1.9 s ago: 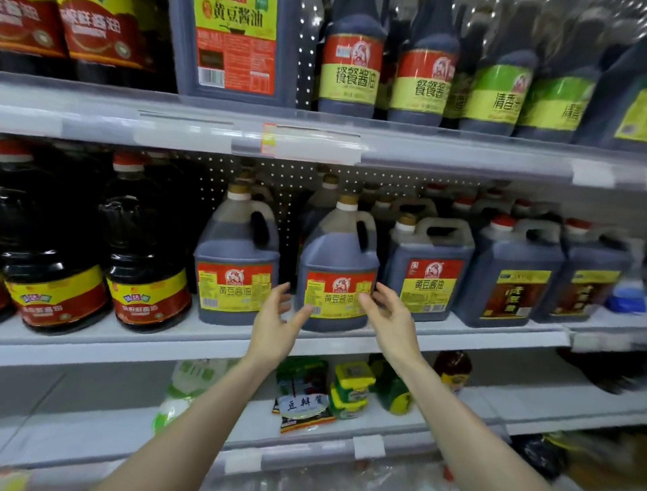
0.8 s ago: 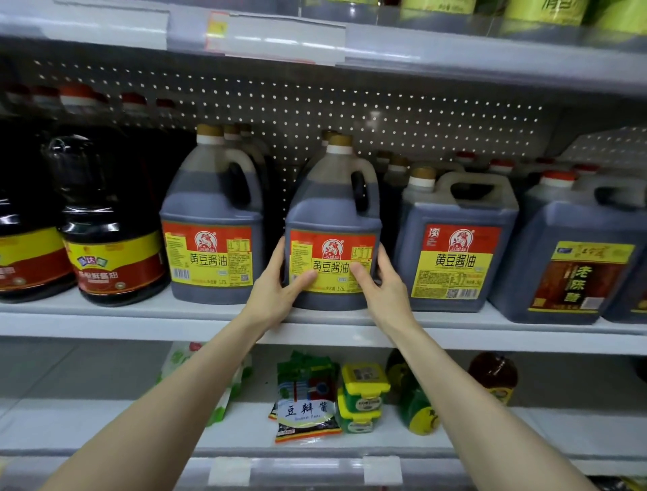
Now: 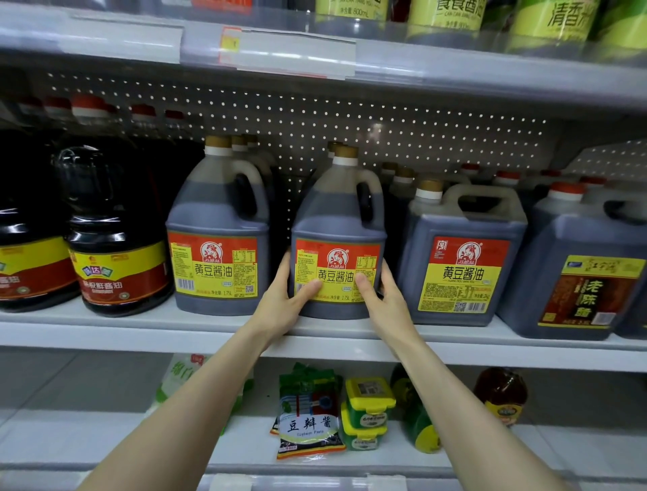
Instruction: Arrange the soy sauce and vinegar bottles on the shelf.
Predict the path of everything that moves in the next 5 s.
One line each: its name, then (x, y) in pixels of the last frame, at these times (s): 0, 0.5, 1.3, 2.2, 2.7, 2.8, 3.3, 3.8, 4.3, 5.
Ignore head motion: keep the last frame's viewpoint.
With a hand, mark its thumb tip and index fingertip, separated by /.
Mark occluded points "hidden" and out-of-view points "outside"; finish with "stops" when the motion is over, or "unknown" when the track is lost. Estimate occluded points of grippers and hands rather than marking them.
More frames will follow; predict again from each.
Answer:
left hand: (322, 279)/(299, 246) (324, 276)/(297, 247) (324, 276)/(298, 246) (325, 276)/(300, 247) (339, 290)/(309, 255) (362, 283)/(332, 248) (442, 287)/(394, 259) (455, 284)/(411, 256) (436, 287)/(407, 255) (435, 289)/(410, 255)
right hand: (357, 271)/(372, 249) (357, 271)/(371, 250) (357, 271)/(373, 249) (354, 269)/(369, 251) (411, 277)/(423, 261) (435, 274)/(445, 257) (501, 282)/(511, 264) (484, 278)/(494, 255) stops

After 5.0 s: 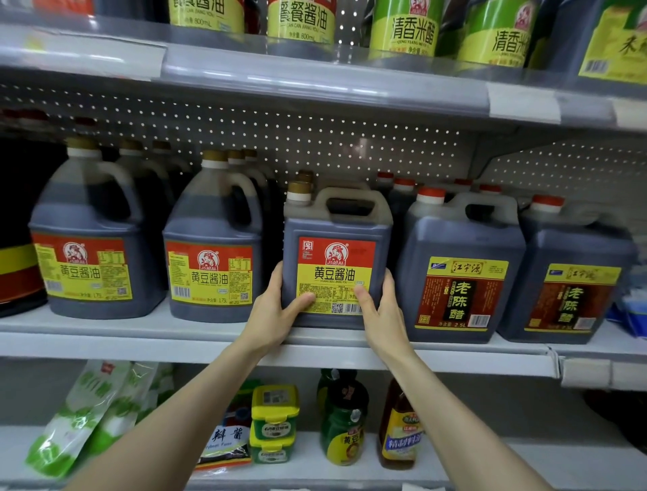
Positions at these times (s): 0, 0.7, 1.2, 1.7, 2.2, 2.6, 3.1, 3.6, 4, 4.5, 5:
left hand: (312, 292)/(295, 259) (312, 286)/(291, 257) (311, 285)/(291, 255) (310, 286)/(290, 257) (312, 285)/(287, 256) (310, 285)/(286, 256) (310, 285)/(286, 256) (310, 286)/(287, 259) (308, 279)/(281, 256) (405, 287)/(378, 266) (463, 292)/(406, 266)
right hand: (358, 281)/(378, 260) (355, 277)/(377, 259) (354, 277)/(372, 262) (354, 278)/(373, 262) (353, 278)/(372, 261) (354, 279)/(373, 262) (353, 280)/(373, 262) (353, 279)/(374, 263) (364, 279)/(386, 260) (486, 286)/(493, 270) (498, 290)/(506, 272)

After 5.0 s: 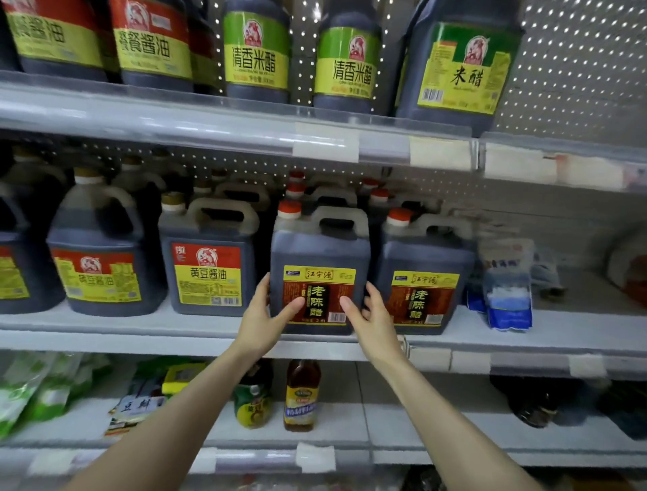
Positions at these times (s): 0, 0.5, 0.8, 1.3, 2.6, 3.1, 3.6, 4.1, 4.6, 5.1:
left hand: (305, 297)/(276, 270) (305, 295)/(285, 267) (303, 290)/(286, 264) (303, 284)/(286, 262) (301, 284)/(286, 263) (301, 285)/(285, 263) (301, 285)/(286, 264) (298, 283)/(283, 265) (294, 301)/(274, 283) (370, 299)/(351, 279)
right hand: (340, 295)/(365, 276) (341, 287)/(357, 270) (340, 283)/(355, 267) (340, 278)/(355, 264) (337, 279)/(353, 267) (339, 280)/(355, 269) (338, 281)/(353, 269) (338, 280)/(353, 269) (350, 296)/(363, 282) (431, 297)/(439, 285)

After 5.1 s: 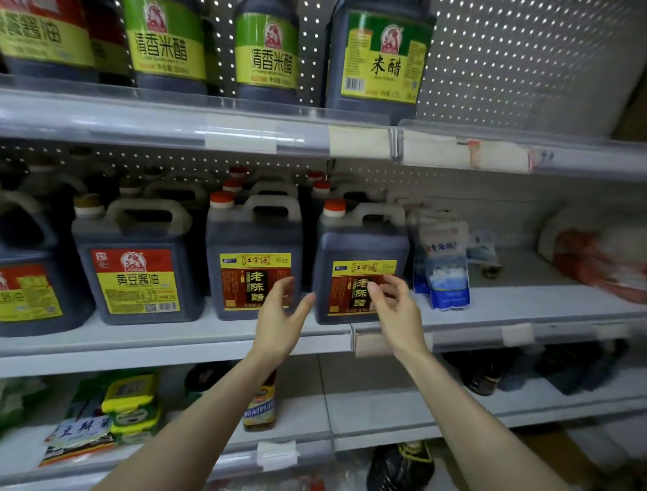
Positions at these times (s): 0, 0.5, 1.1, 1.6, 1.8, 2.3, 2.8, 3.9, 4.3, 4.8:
left hand: (311, 291)/(294, 273) (355, 287)/(322, 264) (345, 284)/(323, 261) (343, 278)/(325, 260) stops
right hand: (370, 284)/(380, 272) (377, 281)/(387, 262) (373, 277)/(383, 263) (369, 274)/(383, 260) stops

